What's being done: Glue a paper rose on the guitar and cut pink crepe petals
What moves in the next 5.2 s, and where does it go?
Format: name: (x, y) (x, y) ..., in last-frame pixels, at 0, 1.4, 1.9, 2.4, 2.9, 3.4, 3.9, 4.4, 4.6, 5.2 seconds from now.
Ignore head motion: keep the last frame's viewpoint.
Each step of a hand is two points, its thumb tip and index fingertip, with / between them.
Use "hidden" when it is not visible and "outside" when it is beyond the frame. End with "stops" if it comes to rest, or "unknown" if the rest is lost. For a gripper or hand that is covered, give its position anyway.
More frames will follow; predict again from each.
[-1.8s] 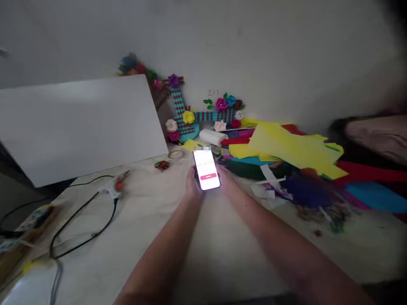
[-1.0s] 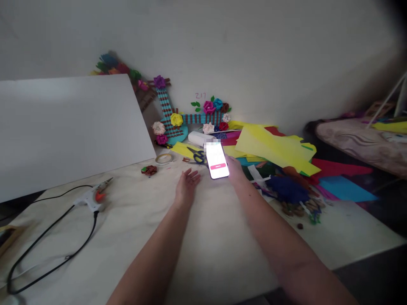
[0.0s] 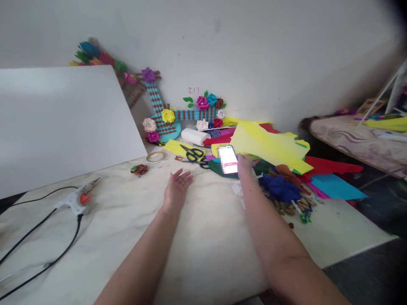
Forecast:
brown paper rose: (140, 170) (140, 171) (152, 170) (183, 181) (191, 184) (203, 183) (215, 185) (231, 185) (238, 184) (246, 183)
dark blue crepe paper: (280, 187) (280, 187) (280, 187) (280, 187) (280, 187) (280, 187) (280, 187) (280, 187) (279, 194) (292, 192)
left hand: (172, 173)/(183, 170) (141, 169)/(131, 169) (155, 170)/(147, 167) unknown

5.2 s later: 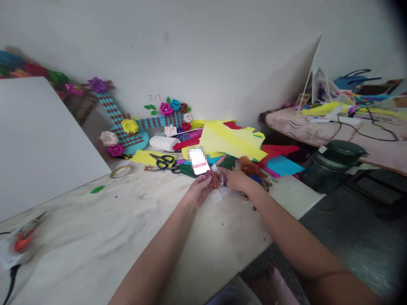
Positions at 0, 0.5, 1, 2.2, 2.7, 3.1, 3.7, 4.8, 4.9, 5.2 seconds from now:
smartphone: (198, 160) (198, 160) (198, 160) (198, 160) (196, 158) (195, 158) (190, 155) (181, 136) stops
brown paper rose: (213, 180) (216, 181) (212, 180) (165, 170) (167, 174) (165, 175) (167, 175) stops
dark blue crepe paper: (253, 180) (241, 186) (233, 186) stops
left hand: (212, 177)/(214, 177) (214, 178)/(213, 179) (210, 177)/(211, 178) (163, 169)/(164, 169) (167, 173)/(162, 177) (166, 173)/(162, 178) (168, 173)/(163, 177) stops
right hand: (227, 181)/(218, 167) (239, 175)/(236, 171) (239, 168)/(235, 166) (216, 168)/(215, 160) (190, 170)/(200, 151) (191, 169)/(199, 149) (191, 165)/(197, 144) (179, 144)/(187, 127) stops

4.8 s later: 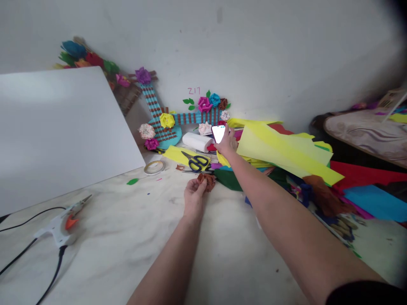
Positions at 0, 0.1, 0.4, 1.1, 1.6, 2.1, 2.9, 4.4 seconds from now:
dark green crepe paper: (234, 180) (234, 180) (234, 180) (240, 181) (243, 172) (244, 181) (250, 166) (257, 195)
right hand: (215, 144)/(227, 125) (215, 145)/(226, 125) (214, 144)/(224, 128) (243, 186)/(235, 169) (240, 165)/(237, 164) (239, 178)/(227, 163) (249, 160)/(242, 154) (218, 168)/(217, 163)

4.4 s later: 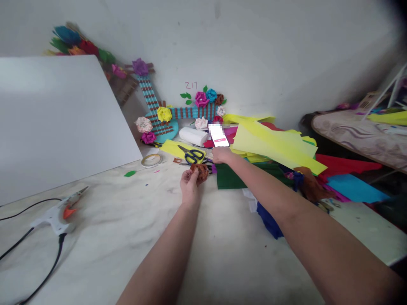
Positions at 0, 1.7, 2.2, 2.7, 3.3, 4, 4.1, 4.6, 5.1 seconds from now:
brown paper rose: (200, 173) (199, 176) (178, 189) (181, 193) (179, 192) (180, 188) stops
thin wooden stick: hidden hidden (193, 165) (194, 176) (199, 181) stops
left hand: (199, 170)/(193, 173) (199, 172)/(194, 176) (178, 186)/(173, 185) (181, 191)/(183, 191) (174, 184)/(185, 185) (175, 186)/(181, 182) stops

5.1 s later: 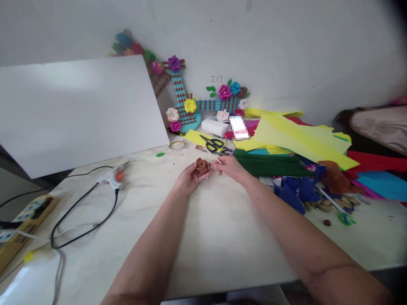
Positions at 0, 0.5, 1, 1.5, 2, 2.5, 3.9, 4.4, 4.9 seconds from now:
brown paper rose: (202, 166) (201, 166) (201, 165) (201, 167) (200, 169) (200, 169) (207, 172) stops
thin wooden stick: (219, 162) (217, 166) (217, 168) (215, 170) (214, 175) (214, 177) (220, 164) (217, 166) (218, 167)
left hand: (197, 163)/(204, 162) (197, 163)/(199, 158) (196, 163)/(198, 157) (195, 161)/(201, 159) (195, 162)/(202, 159) (194, 162)/(202, 160) (206, 168)/(209, 167) stops
right hand: (214, 165)/(215, 168) (211, 167)/(211, 169) (210, 168)/(209, 169) (210, 169)/(206, 168) (210, 172)/(206, 172) (209, 172)/(206, 174) (214, 163)/(211, 161) (214, 165)/(206, 162) (213, 167)/(204, 164)

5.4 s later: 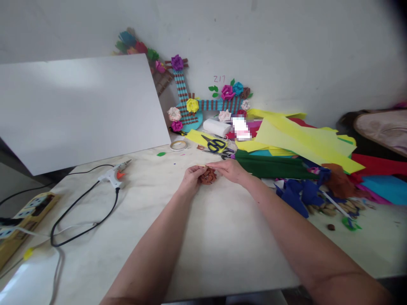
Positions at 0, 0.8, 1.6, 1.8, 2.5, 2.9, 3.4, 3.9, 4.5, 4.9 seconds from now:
right hand: (214, 168)/(205, 166) (212, 167)/(207, 167) (212, 167)/(207, 167) (211, 167)/(206, 167) (212, 167)/(207, 168) (212, 168)/(208, 168) (212, 168)/(209, 168) (211, 169)/(208, 170) (215, 170)/(211, 171) (215, 172)/(212, 172)

